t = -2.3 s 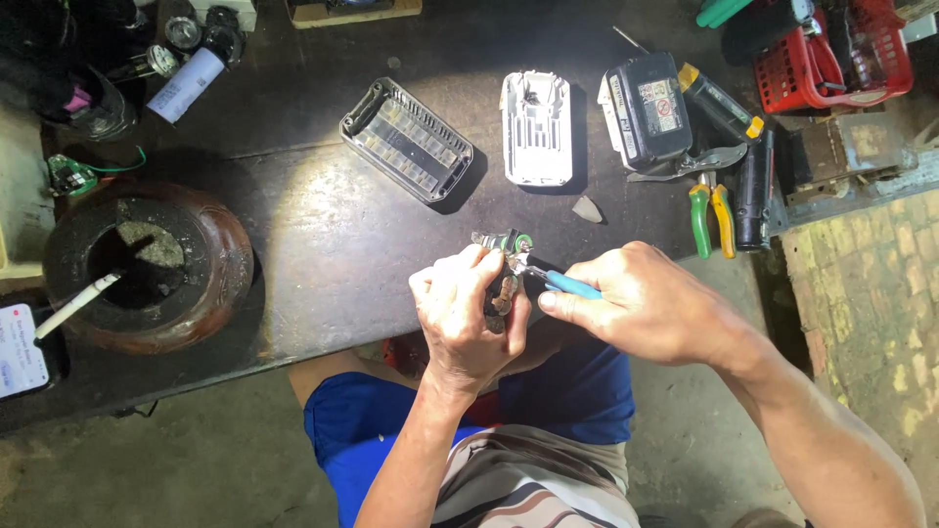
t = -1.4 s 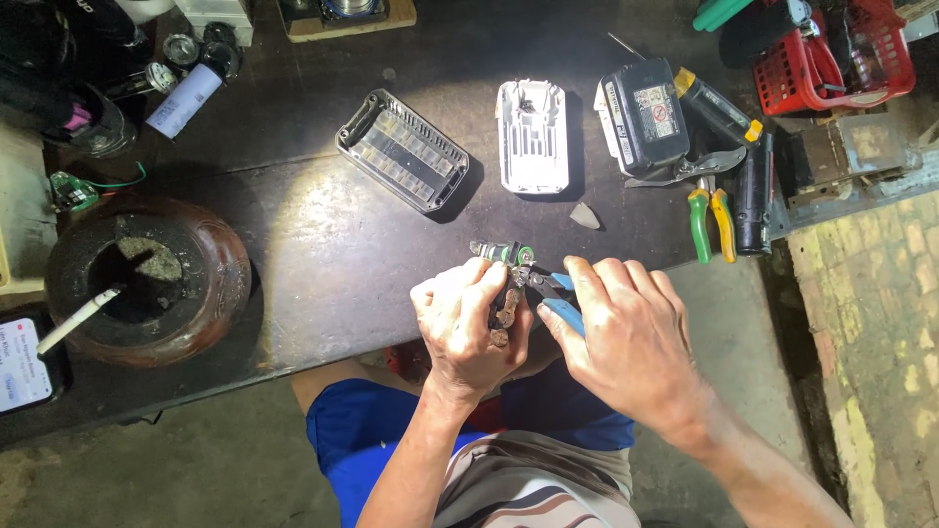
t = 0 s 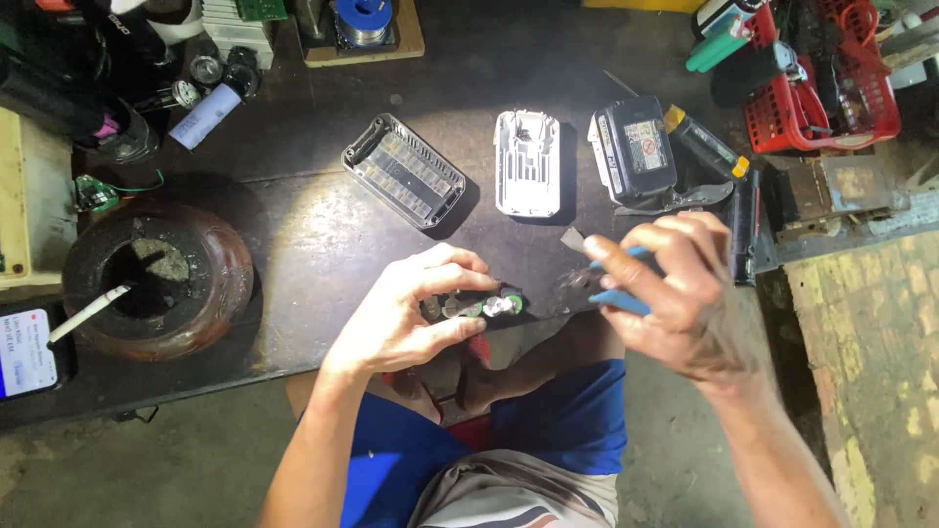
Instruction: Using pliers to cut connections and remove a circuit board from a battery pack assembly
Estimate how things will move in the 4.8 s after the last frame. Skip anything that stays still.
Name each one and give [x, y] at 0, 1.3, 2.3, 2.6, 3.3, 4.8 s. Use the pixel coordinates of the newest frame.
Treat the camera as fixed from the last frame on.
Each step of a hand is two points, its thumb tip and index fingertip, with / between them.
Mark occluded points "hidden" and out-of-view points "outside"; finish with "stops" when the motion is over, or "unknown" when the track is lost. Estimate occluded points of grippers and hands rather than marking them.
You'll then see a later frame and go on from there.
blue-handled cutting pliers: [609, 286] [542, 295] [536, 291] [536, 281] [542, 285] [543, 290]
right hand: [605, 289]/[593, 241] [559, 280]/[520, 271] [537, 262]/[516, 270] [532, 241]/[520, 264] [574, 255]/[529, 261] [586, 275]/[537, 263]

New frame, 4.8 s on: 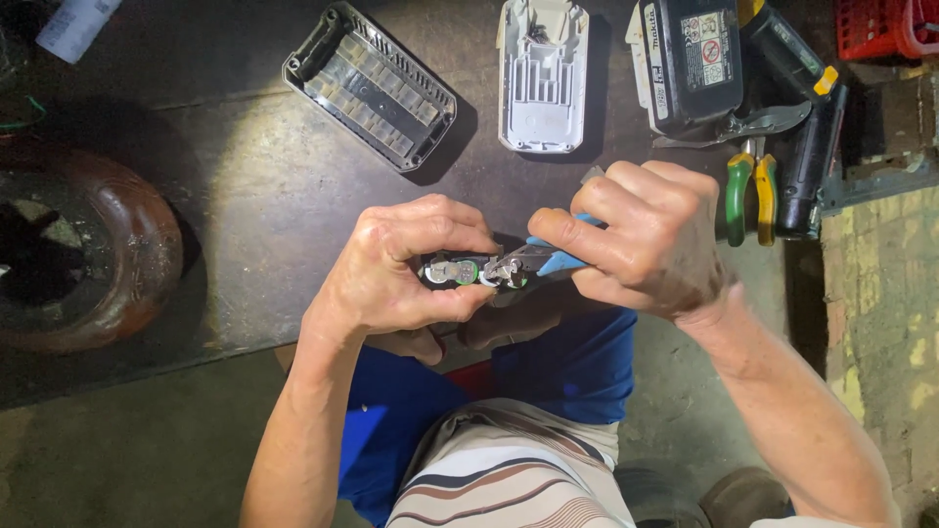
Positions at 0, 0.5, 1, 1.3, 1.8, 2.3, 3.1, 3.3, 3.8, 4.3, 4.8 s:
blue-handled cutting pliers: [550, 255] [552, 255] [551, 258] [550, 262] [554, 266] [553, 263] [549, 255] [551, 270] [549, 268] [550, 264] [570, 284]
right hand: [606, 237]/[543, 221] [594, 228]/[534, 219] [569, 218]/[518, 219] [585, 199]/[547, 230] [582, 235]/[526, 216] [592, 243]/[522, 225] [598, 206]/[542, 225] [605, 210]/[566, 241] [599, 267]/[554, 239] [583, 245]/[528, 233] [562, 287]/[557, 236]

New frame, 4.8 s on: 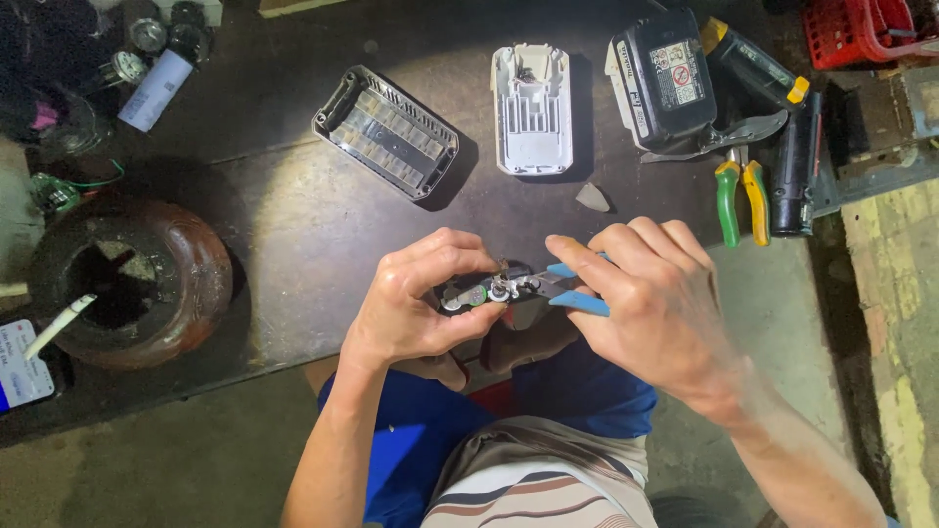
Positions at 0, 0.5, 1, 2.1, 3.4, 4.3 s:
blue-handled cutting pliers: [569, 289] [562, 283] [567, 286] [560, 277] [557, 263] [567, 216]
right hand: [563, 293]/[553, 245] [565, 292]/[545, 236] [568, 307]/[548, 239] [560, 295]/[536, 245] [547, 264]/[531, 252] [550, 228]/[577, 184]

